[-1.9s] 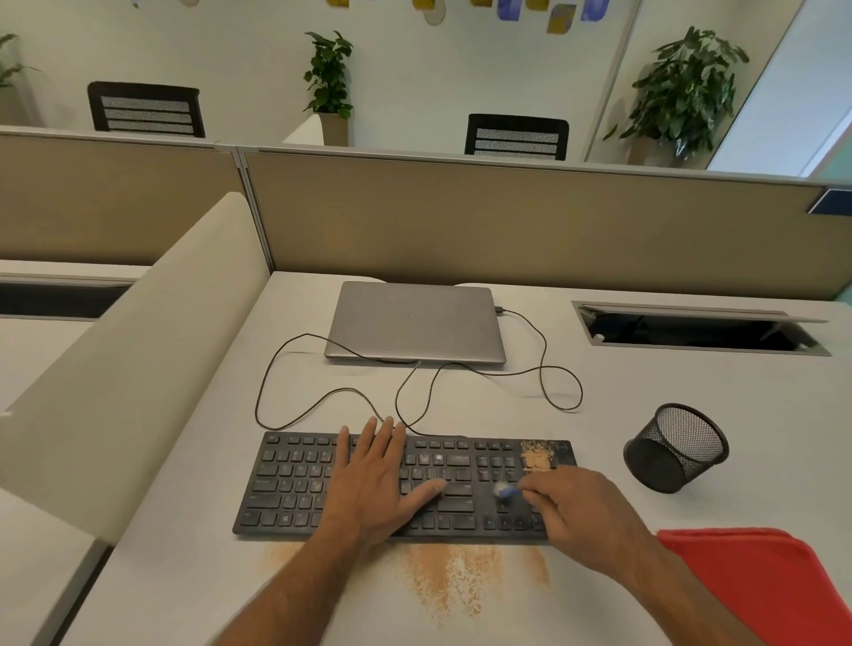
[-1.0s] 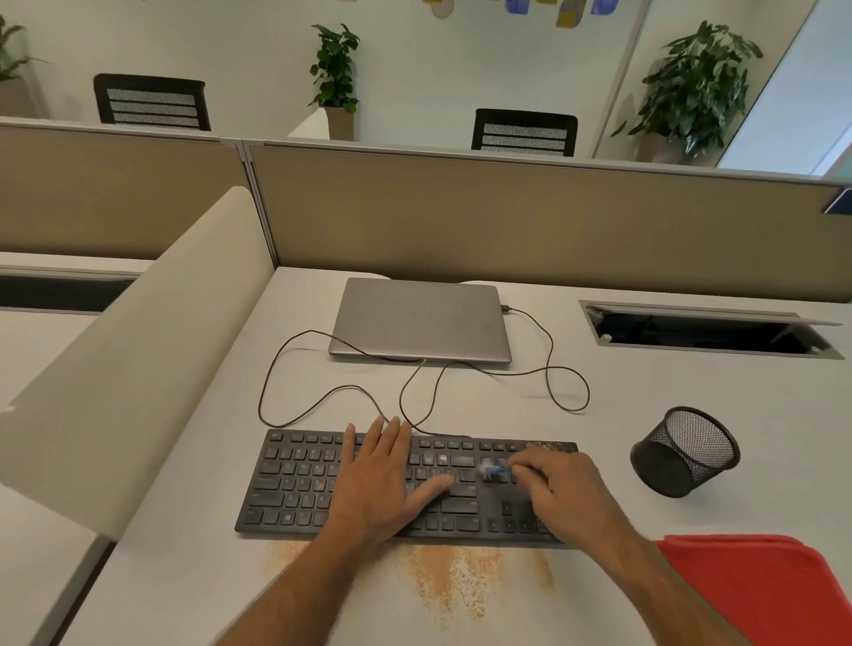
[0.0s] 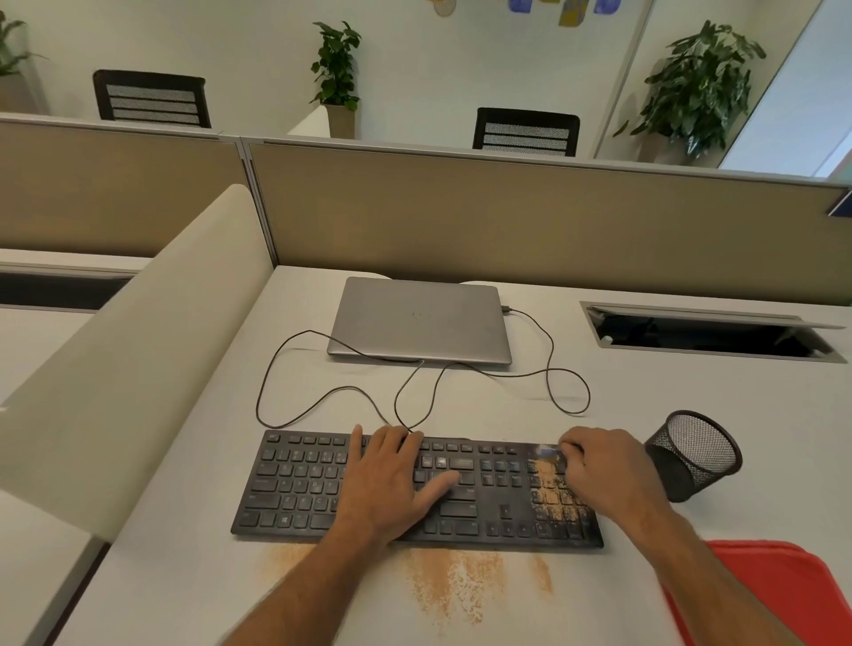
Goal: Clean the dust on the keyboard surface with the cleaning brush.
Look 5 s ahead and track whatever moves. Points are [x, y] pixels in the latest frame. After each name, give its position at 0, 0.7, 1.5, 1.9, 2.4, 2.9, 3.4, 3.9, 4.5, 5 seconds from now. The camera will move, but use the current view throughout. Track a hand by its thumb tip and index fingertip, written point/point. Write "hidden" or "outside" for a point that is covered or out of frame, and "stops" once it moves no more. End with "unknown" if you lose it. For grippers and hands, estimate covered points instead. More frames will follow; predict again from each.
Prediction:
small blue cleaning brush: [554, 453] [563, 451] [570, 474] [557, 464] [535, 454] [568, 447] [589, 457] [578, 460] [563, 464] [550, 447]
right hand: [567, 441]/[557, 443] [579, 438]/[569, 438] [584, 463]/[577, 466] [572, 465]/[562, 466] [553, 452]/[542, 451] [579, 440]/[565, 443] [608, 445]/[597, 454] [595, 462]/[586, 462] [581, 452]/[572, 454] [565, 446]/[554, 439]

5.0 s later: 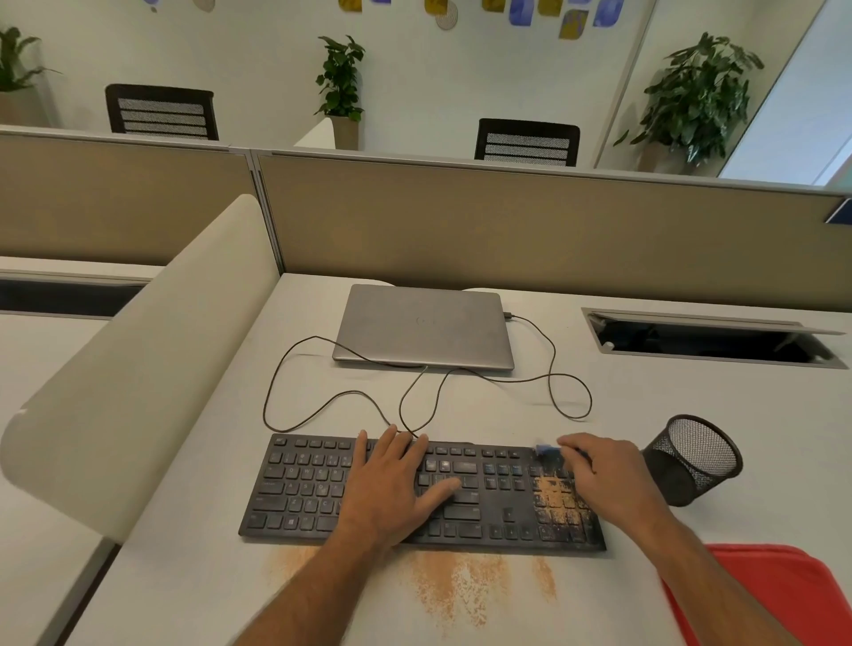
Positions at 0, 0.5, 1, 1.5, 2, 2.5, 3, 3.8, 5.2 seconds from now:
small blue cleaning brush: [552, 450] [552, 459] [554, 473] [559, 473] [565, 471] [558, 469] [556, 478] [552, 487] [551, 504]
left hand: [455, 478]/[425, 430] [456, 480]/[425, 429] [456, 484]/[424, 428] [459, 488]/[423, 428] [460, 488]/[423, 428] [460, 488]/[423, 429] [460, 487]/[423, 428] [462, 491]/[423, 428] [464, 499]/[421, 428]
right hand: [567, 449]/[557, 443] [568, 461]/[558, 462] [568, 467]/[561, 473] [575, 477]/[565, 476] [578, 477]/[571, 477] [575, 483]/[565, 479] [570, 480]/[560, 480] [572, 492]/[558, 489] [568, 508]/[553, 505]

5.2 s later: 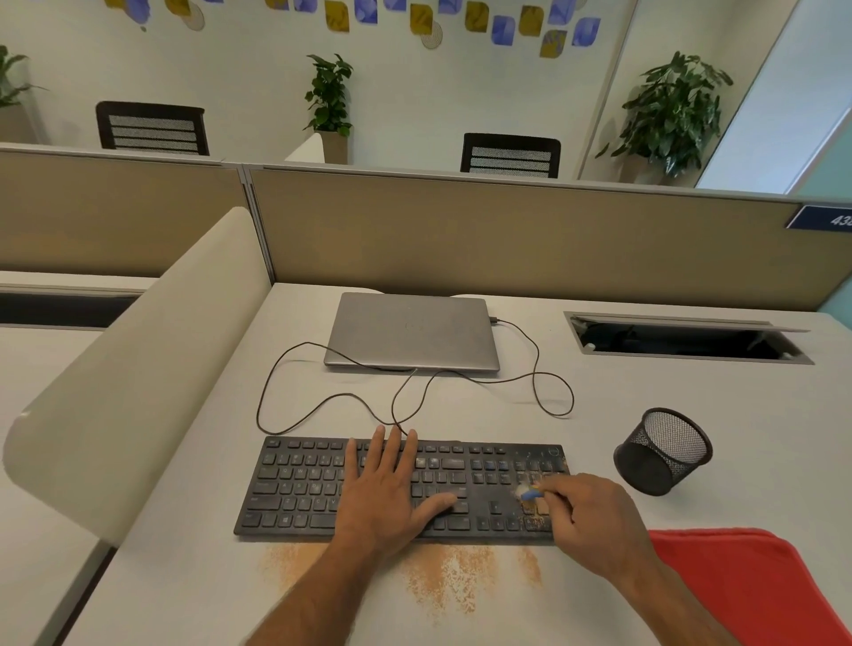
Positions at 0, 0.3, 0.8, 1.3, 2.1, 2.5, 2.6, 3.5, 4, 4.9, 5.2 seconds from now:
small blue cleaning brush: [534, 494] [532, 502] [542, 507] [530, 510] [551, 533] [552, 524] [550, 536] [531, 531] [596, 524] [580, 490] [577, 459]
right hand: [550, 497]/[536, 495] [549, 502]/[532, 497] [559, 505]/[548, 507] [552, 513]/[545, 521] [569, 531]/[558, 533] [571, 535]/[562, 541] [569, 537]/[562, 545] [555, 546]/[540, 536] [620, 545]/[608, 536] [608, 489]/[594, 496] [605, 465]/[587, 460]

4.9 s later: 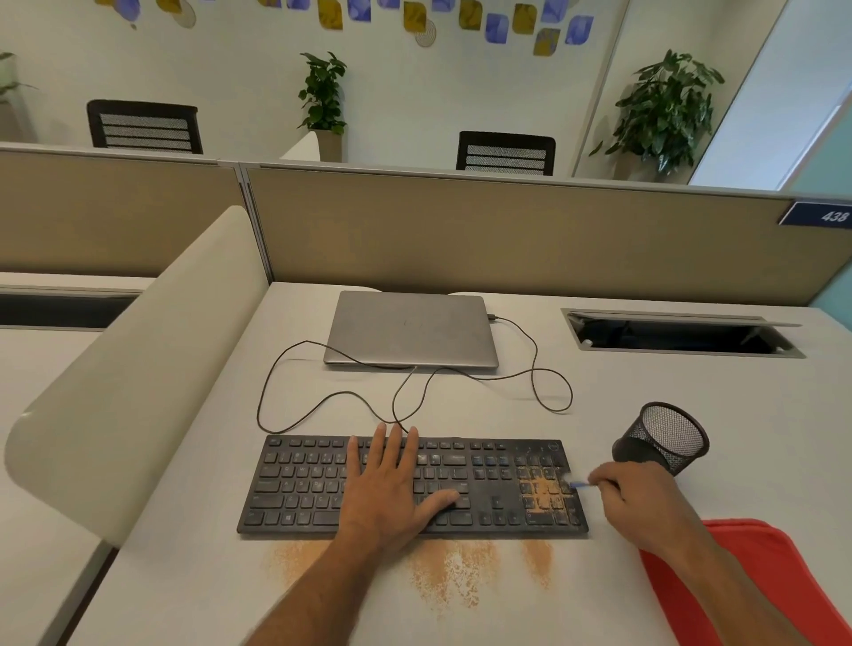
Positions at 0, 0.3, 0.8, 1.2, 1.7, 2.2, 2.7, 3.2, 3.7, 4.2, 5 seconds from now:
small blue cleaning brush: [580, 484] [577, 453] [585, 502] [586, 523] [580, 500] [597, 531] [580, 488] [586, 494] [578, 469] [565, 465] [554, 461]
right hand: [608, 483]/[594, 490] [605, 459]/[587, 455] [599, 475]/[588, 483] [604, 502]/[595, 516] [607, 501]/[588, 508] [615, 509]/[601, 524] [610, 488]/[592, 491] [611, 491]/[598, 502] [602, 467]/[587, 471] [582, 458]/[568, 467] [576, 460]/[562, 469]

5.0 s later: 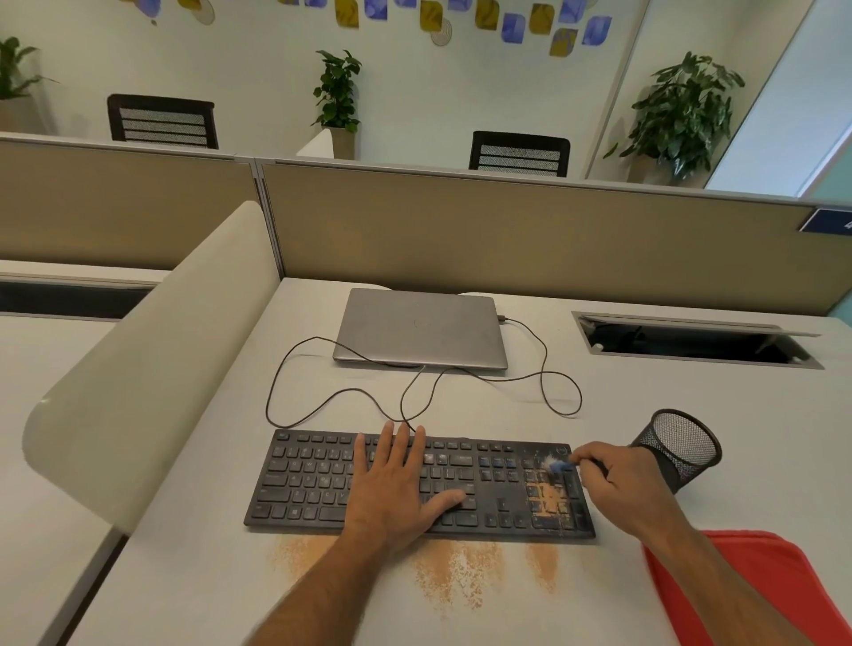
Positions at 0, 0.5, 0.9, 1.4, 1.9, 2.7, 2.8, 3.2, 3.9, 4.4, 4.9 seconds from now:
small blue cleaning brush: [562, 465] [566, 473] [568, 499] [566, 502] [572, 514] [580, 534] [577, 518] [574, 531] [581, 518] [582, 519] [565, 496]
right hand: [585, 465]/[570, 474] [586, 471]/[571, 481] [588, 487]/[572, 498] [588, 495]/[575, 508] [592, 504]/[576, 518] [601, 515]/[586, 529] [603, 513]/[584, 523] [599, 524]/[582, 534] [607, 520]/[594, 532] [596, 518]/[589, 528] [590, 493]/[572, 500]

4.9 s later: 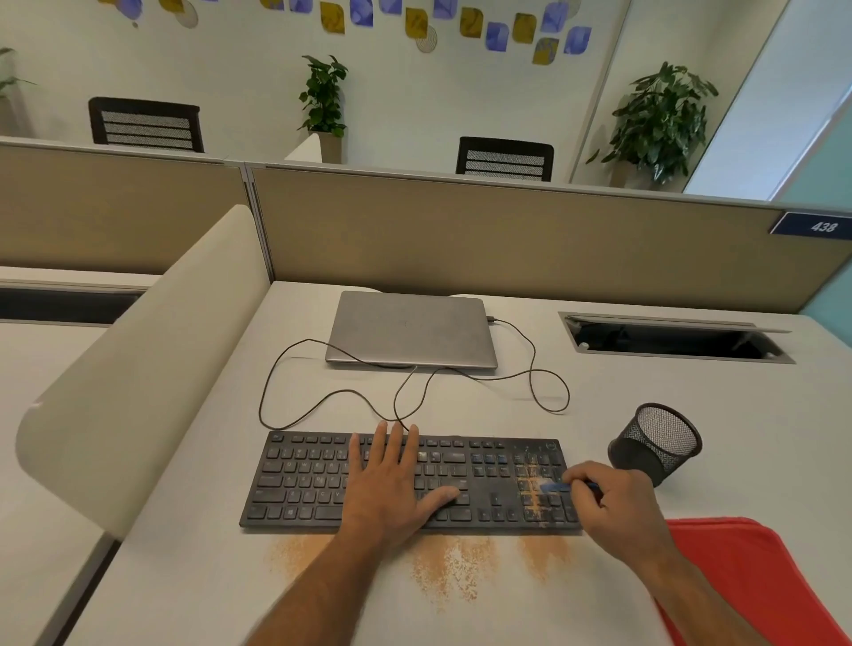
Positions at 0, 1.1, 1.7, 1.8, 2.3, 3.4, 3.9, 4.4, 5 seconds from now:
small blue cleaning brush: [555, 487] [545, 483] [539, 464] [537, 481] [546, 509] [530, 460] [574, 465] stops
right hand: [579, 484]/[562, 491] [560, 475]/[552, 486] [560, 472]/[541, 473] [559, 484]/[539, 492] [565, 500]/[544, 512] [553, 456]/[537, 457] [595, 451]/[581, 458] [591, 454]/[583, 459] [589, 443]/[583, 449]

